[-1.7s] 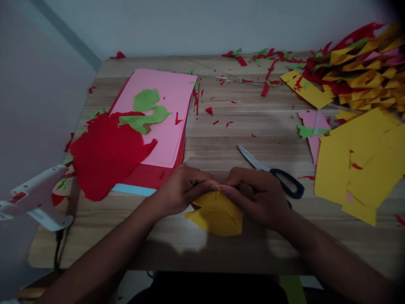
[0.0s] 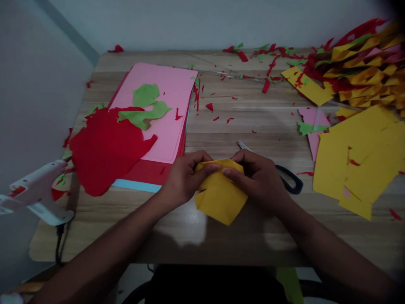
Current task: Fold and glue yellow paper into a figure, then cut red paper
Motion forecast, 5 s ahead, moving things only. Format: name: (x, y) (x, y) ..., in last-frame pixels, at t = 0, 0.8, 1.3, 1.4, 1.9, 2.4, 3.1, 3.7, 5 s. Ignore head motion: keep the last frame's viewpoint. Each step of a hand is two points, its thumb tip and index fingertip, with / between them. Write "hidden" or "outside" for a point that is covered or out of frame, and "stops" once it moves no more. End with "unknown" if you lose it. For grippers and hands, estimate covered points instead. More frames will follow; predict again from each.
folded yellow paper figure: (221, 191) (224, 198) (236, 208) (235, 207) (234, 205) (234, 204) (233, 210) (231, 205) (237, 227)
left hand: (220, 167)/(211, 174) (220, 172)/(217, 172) (222, 221)/(220, 194) (223, 218)/(221, 194) (223, 215)/(221, 191) (226, 217)/(221, 191) (224, 216)/(222, 190) (225, 217)/(223, 191) (210, 263)/(220, 248)
right hand: (222, 171)/(231, 173) (226, 173)/(227, 173) (222, 180)/(224, 179) (222, 179)/(224, 179) (222, 173)/(224, 176) (228, 180)/(228, 179) (233, 201)/(219, 188) (240, 204)/(226, 193) (234, 242)/(236, 246)

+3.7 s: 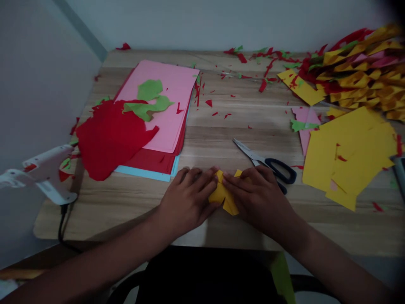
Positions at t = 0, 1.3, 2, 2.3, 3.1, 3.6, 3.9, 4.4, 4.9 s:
folded yellow paper figure: (225, 192) (230, 212) (233, 209) (238, 211) (223, 186) (231, 107) (217, 109) (217, 117) (216, 119)
left hand: (219, 202)/(218, 180) (204, 245)/(214, 232) (205, 244)/(223, 229) (204, 242)/(223, 228) (197, 190)/(190, 194) (218, 130)/(214, 131) (218, 133)/(209, 140) (220, 136)/(217, 138) (220, 138)/(213, 143)
right hand: (233, 191)/(220, 181) (227, 226)/(228, 229) (231, 226)/(229, 216) (237, 241)/(231, 226) (281, 210)/(284, 191) (220, 126)/(226, 140) (218, 130)/(222, 140) (221, 131)/(226, 137) (224, 132)/(224, 137)

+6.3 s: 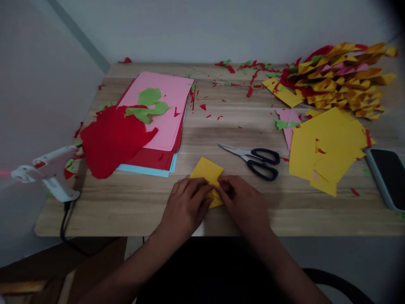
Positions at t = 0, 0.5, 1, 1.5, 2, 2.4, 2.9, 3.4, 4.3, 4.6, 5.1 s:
folded yellow paper figure: (208, 178) (210, 179) (210, 179) (211, 179) (213, 181) (210, 182) (213, 188) (217, 197) (220, 123) (219, 137) (213, 123)
left hand: (208, 197)/(213, 188) (208, 196)/(214, 188) (208, 196)/(215, 189) (208, 198)/(211, 192) (208, 199)/(211, 195) (203, 200)/(198, 194) (201, 210)/(203, 197) (202, 199)/(196, 184) (217, 117)/(211, 121) (218, 131)/(212, 134) (205, 120)/(202, 129)
right hand: (220, 187)/(220, 182) (221, 188)/(222, 189) (220, 186)/(222, 189) (228, 200)/(219, 189) (226, 201)/(219, 191) (222, 211)/(210, 198) (211, 221)/(207, 201) (234, 219)/(225, 205) (230, 118)/(231, 125) (231, 126)/(230, 127) (218, 143)/(219, 130)

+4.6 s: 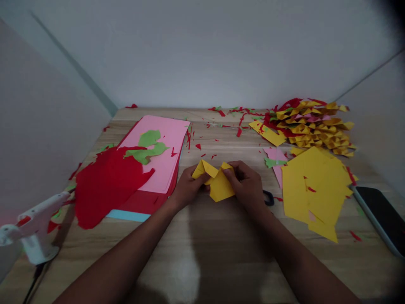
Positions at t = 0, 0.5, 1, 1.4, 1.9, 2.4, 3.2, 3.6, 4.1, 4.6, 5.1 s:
folded yellow paper figure: (215, 180) (209, 167) (212, 171) (211, 169) (211, 170) (213, 166) (212, 168) (223, 190) (225, 195) (221, 186) (224, 177)
left hand: (214, 175)/(208, 176) (202, 164)/(199, 171) (209, 172)/(207, 175) (208, 170)/(206, 174) (207, 170)/(206, 173) (208, 171)/(200, 161) (206, 166)/(203, 166) (219, 183)/(221, 183) (223, 195)/(225, 191) (215, 177)/(211, 164) (214, 174)/(214, 169)
right hand: (225, 169)/(225, 169) (214, 187)/(214, 176) (216, 186)/(218, 186) (218, 186)/(215, 186) (217, 185)/(215, 189) (218, 180)/(219, 184) (228, 176)/(226, 175) (223, 173)/(224, 169) (220, 178)/(222, 181) (220, 179)/(219, 172) (226, 173)/(226, 174)

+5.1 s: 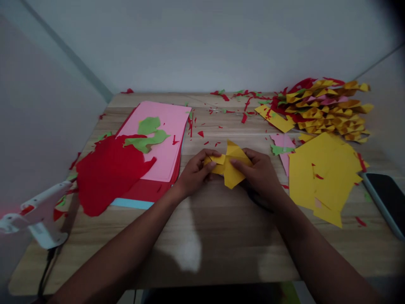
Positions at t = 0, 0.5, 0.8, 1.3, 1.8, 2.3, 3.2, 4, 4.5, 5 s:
folded yellow paper figure: (229, 165) (226, 168) (223, 170) (224, 168) (232, 181) (228, 145) (240, 159) (240, 158) (234, 165) (239, 169)
left hand: (218, 162)/(218, 156) (220, 163)/(219, 164) (215, 163)/(217, 164) (215, 161)/(216, 151) (221, 177)/(218, 154) (205, 156)/(199, 160) (225, 172)/(224, 186) (223, 172)/(223, 185) (226, 175)/(222, 189) (236, 183)/(233, 189)
right hand: (231, 160)/(230, 161) (225, 168)/(222, 161) (232, 171)/(215, 162) (233, 161)/(223, 158) (224, 170)/(228, 188) (228, 169)/(225, 164) (224, 166)/(228, 179) (224, 166)/(229, 179) (232, 158)/(232, 164) (261, 145)/(253, 147)

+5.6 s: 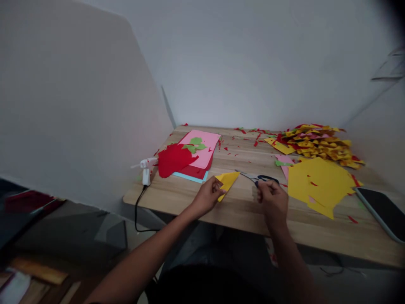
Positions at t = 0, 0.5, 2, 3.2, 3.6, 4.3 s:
folded yellow paper figure: (227, 182) hidden (235, 206) (235, 201) (230, 211) (233, 224)
left hand: (226, 191)/(222, 191) (218, 198)/(222, 191) (224, 224)/(228, 213) (229, 225)/(232, 210) (222, 223)/(227, 210) (217, 215)/(220, 212)
right hand: (257, 180)/(261, 190) (193, 190)/(194, 191) (260, 186)/(261, 183) (133, 181)/(143, 175) (223, 210)/(217, 205) (245, 221)/(243, 214)

